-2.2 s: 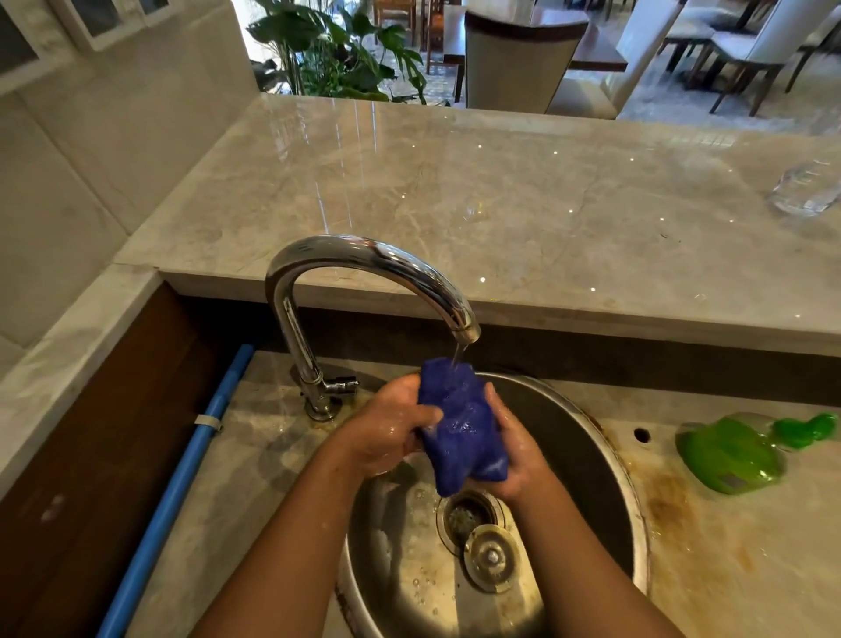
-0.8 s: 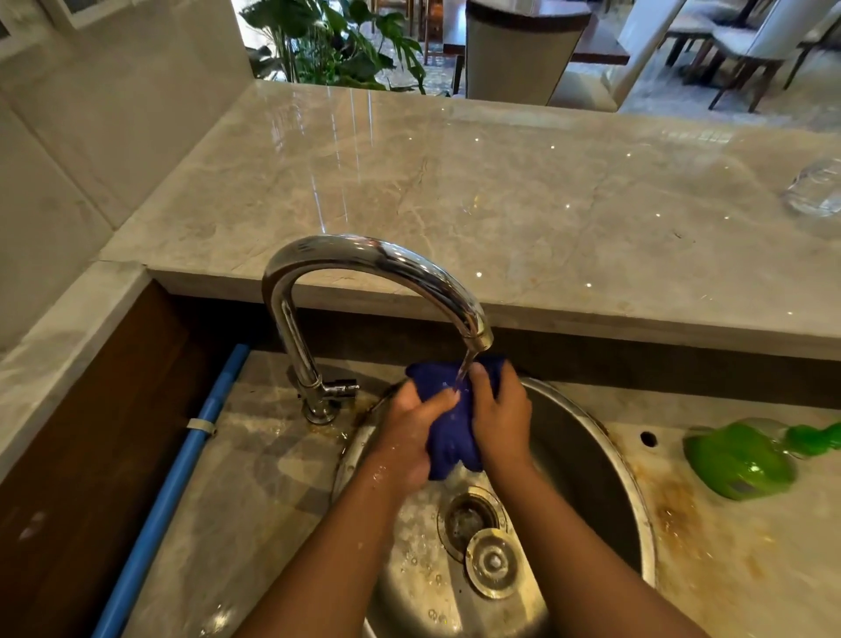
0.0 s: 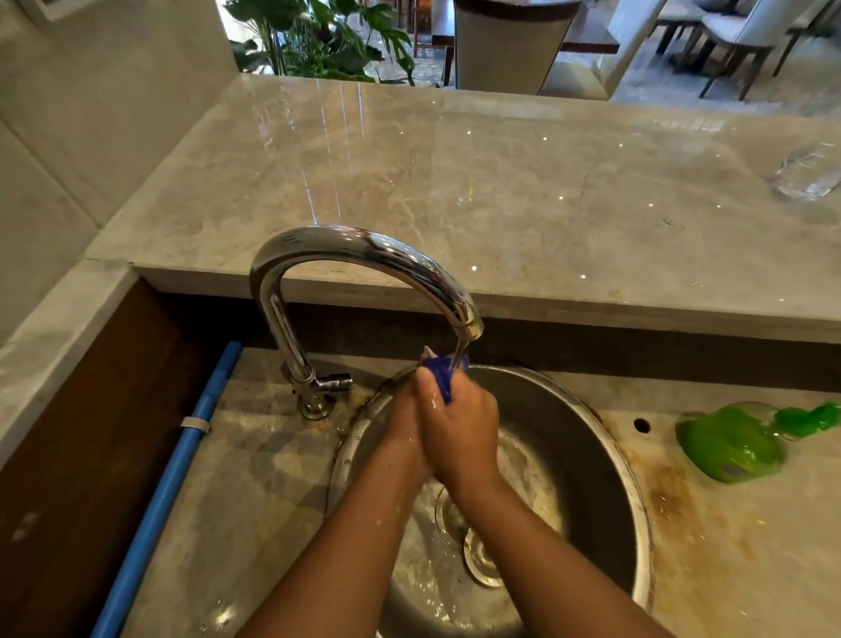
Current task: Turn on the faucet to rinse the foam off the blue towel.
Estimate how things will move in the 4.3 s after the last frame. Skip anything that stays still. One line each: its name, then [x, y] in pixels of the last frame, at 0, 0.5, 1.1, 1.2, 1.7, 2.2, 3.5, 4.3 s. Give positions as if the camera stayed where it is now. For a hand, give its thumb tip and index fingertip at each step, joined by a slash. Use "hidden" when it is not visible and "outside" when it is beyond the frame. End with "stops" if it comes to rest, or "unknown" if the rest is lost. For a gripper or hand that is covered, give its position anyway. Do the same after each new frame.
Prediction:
blue towel: [442, 375] [428, 375] [442, 386] [442, 415] [429, 388] [441, 410] [437, 392] hidden
left hand: [442, 373]/[459, 387] [431, 364]/[448, 376] [432, 361]/[454, 383] [443, 370]/[460, 385] [423, 371]/[440, 381] [413, 381]/[413, 366] [435, 381]/[421, 349] [423, 368]/[442, 375]
right hand: [422, 370]/[422, 394] [408, 376]/[407, 395] [419, 379]/[417, 393] [445, 362]/[442, 383] [410, 382]/[411, 390] [474, 352]/[476, 358] [432, 375]/[456, 341] [443, 371]/[436, 391]

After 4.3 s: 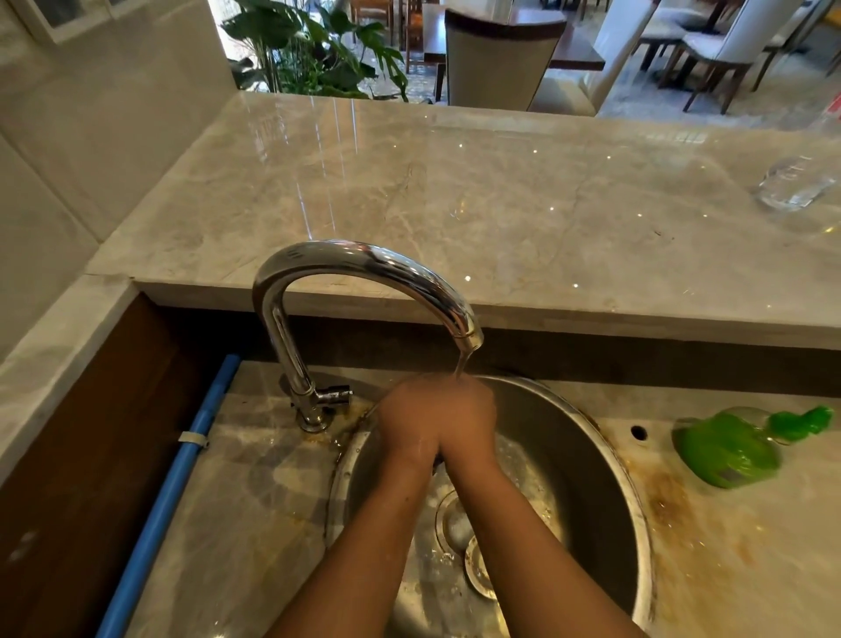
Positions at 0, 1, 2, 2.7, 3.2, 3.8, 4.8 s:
blue towel: hidden [451, 442] [447, 413] [453, 422] [445, 418] stops
left hand: [422, 379]/[441, 386] [428, 398]/[448, 417] [408, 367]/[411, 367] [429, 390]/[457, 405] [423, 366]/[432, 357] [400, 380]/[413, 382] [437, 395]/[438, 384]
right hand: [442, 382]/[435, 402] [470, 408]/[462, 390] [492, 370]/[484, 381] [478, 367]/[468, 367] [472, 386]/[457, 384] [475, 385]/[462, 386] [451, 379]/[443, 386]

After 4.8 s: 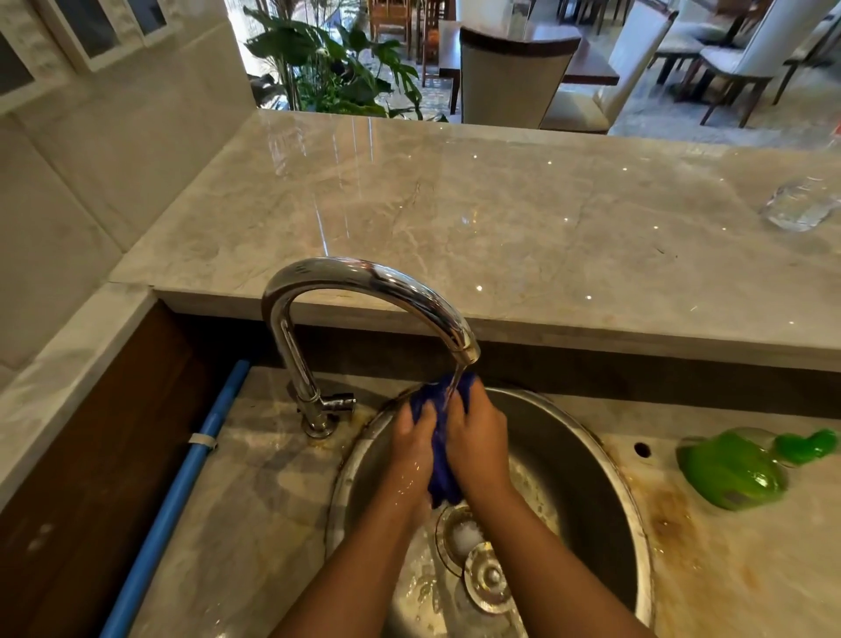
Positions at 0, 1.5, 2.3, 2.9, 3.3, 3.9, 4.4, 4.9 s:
blue towel: [442, 431] [436, 420] [449, 433] [444, 427] [452, 439] [445, 427] [442, 461] [457, 442]
left hand: [439, 405]/[440, 394] [428, 396]/[442, 403] [441, 404]/[444, 389] [435, 382]/[442, 378] [437, 394]/[452, 396] [416, 387]/[394, 374] [431, 398]/[465, 407] [435, 411]/[445, 406]
right hand: [453, 389]/[445, 396] [428, 417]/[421, 415] [474, 382]/[469, 398] [471, 394]/[460, 405] [462, 371]/[455, 381] [470, 380]/[464, 376] [440, 427]/[412, 415] [500, 416]/[459, 423]

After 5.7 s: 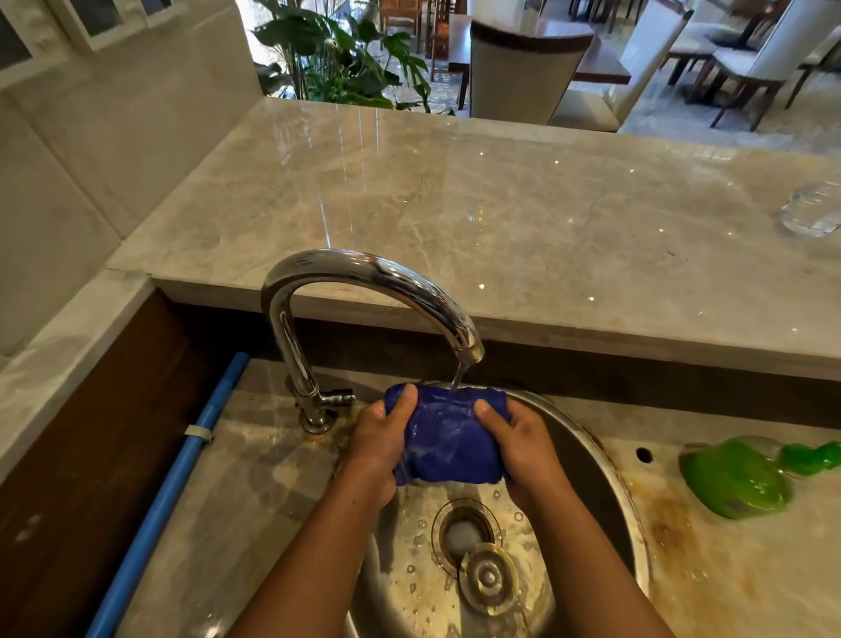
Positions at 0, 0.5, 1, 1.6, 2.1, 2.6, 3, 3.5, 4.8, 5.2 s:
blue towel: [448, 434] [455, 438] [447, 437] [450, 445] [455, 441] [441, 445] [458, 440] [452, 439] [437, 397] [449, 444]
left hand: [414, 386]/[427, 399] [441, 420]/[440, 400] [415, 394]/[423, 402] [414, 397]/[412, 394] [435, 388]/[424, 376] [402, 410]/[410, 422] [430, 405]/[464, 420] [426, 399]/[426, 408] [428, 398]/[447, 413] [445, 404]/[449, 410]
right hand: [475, 403]/[470, 400] [484, 401]/[476, 405] [483, 400]/[470, 406] [486, 415]/[480, 400] [469, 414]/[430, 436] [470, 408]/[455, 406] [469, 400]/[448, 399] [478, 386]/[472, 414] [430, 389]/[417, 400] [458, 395]/[447, 413]

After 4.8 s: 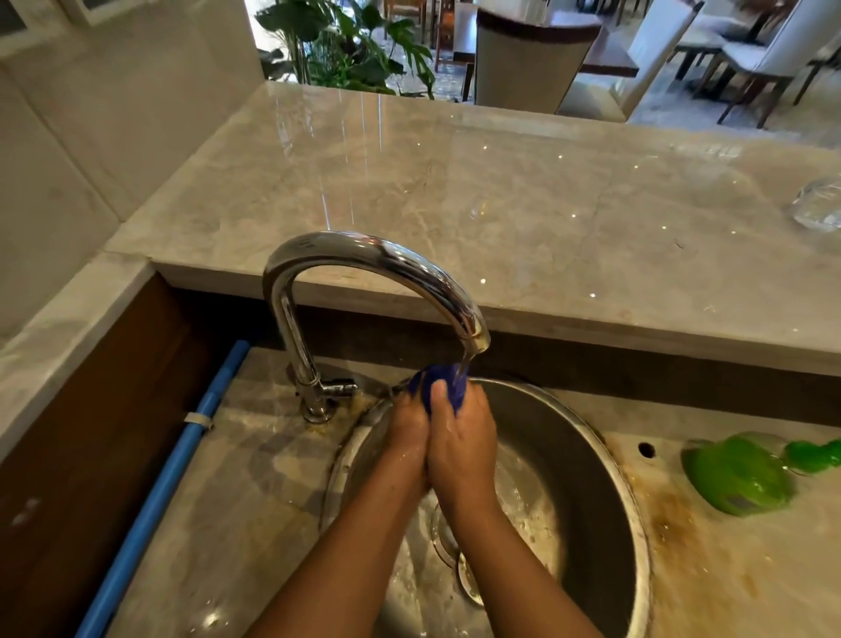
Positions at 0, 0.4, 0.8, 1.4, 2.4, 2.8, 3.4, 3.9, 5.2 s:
blue towel: [440, 388] [451, 436] [441, 428] [447, 413] [443, 434] [436, 432] [441, 432] [445, 429] [455, 418]
left hand: [431, 390]/[450, 404] [448, 396]/[451, 402] [405, 381]/[420, 400] [409, 368]/[422, 384] [410, 400]/[414, 389] [422, 389]/[423, 378] [438, 395]/[446, 387] [413, 396]/[422, 381] [435, 358]/[443, 379]
right hand: [434, 380]/[420, 390] [460, 387]/[449, 405] [477, 389]/[455, 395] [478, 370]/[465, 386] [475, 400]/[468, 384] [451, 401]/[443, 385] [450, 418]/[429, 413] [480, 402]/[491, 369] [478, 384]/[477, 373]

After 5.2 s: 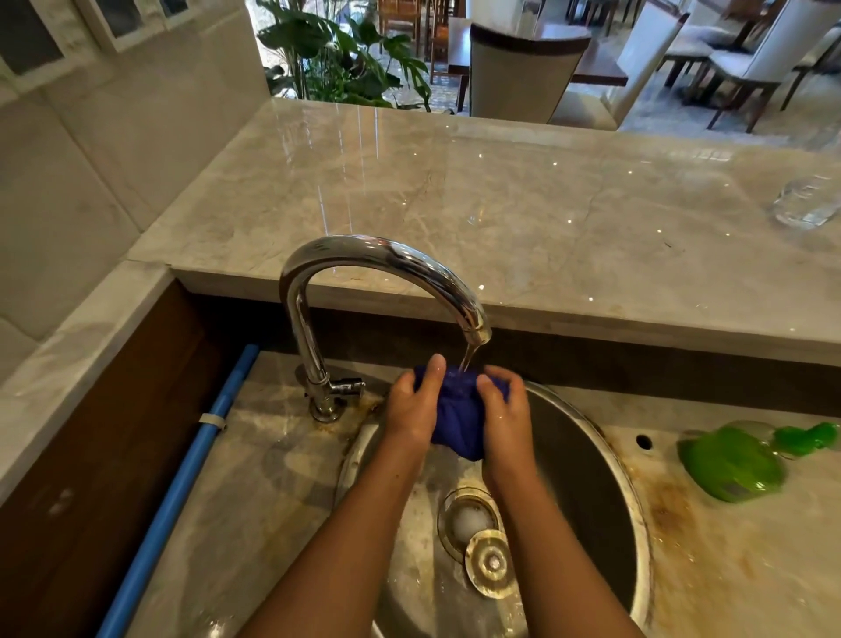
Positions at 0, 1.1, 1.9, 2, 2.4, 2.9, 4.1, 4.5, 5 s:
blue towel: [459, 412] [445, 424] [459, 432] [459, 433] [448, 432] [463, 426] [457, 420] [451, 406] [439, 387]
left hand: [438, 355]/[447, 375] [445, 401]/[439, 375] [455, 396]/[444, 375] [458, 397]/[446, 376] [421, 398]/[416, 385] [452, 401]/[489, 417] [445, 386]/[441, 392] [445, 379]/[450, 386] [430, 385]/[453, 398]
right hand: [480, 379]/[479, 369] [466, 409]/[427, 431] [493, 405]/[454, 402] [492, 406]/[445, 405] [480, 388]/[461, 392] [486, 383]/[464, 381] [482, 367]/[479, 371] [464, 377]/[460, 385] [433, 380]/[432, 383]

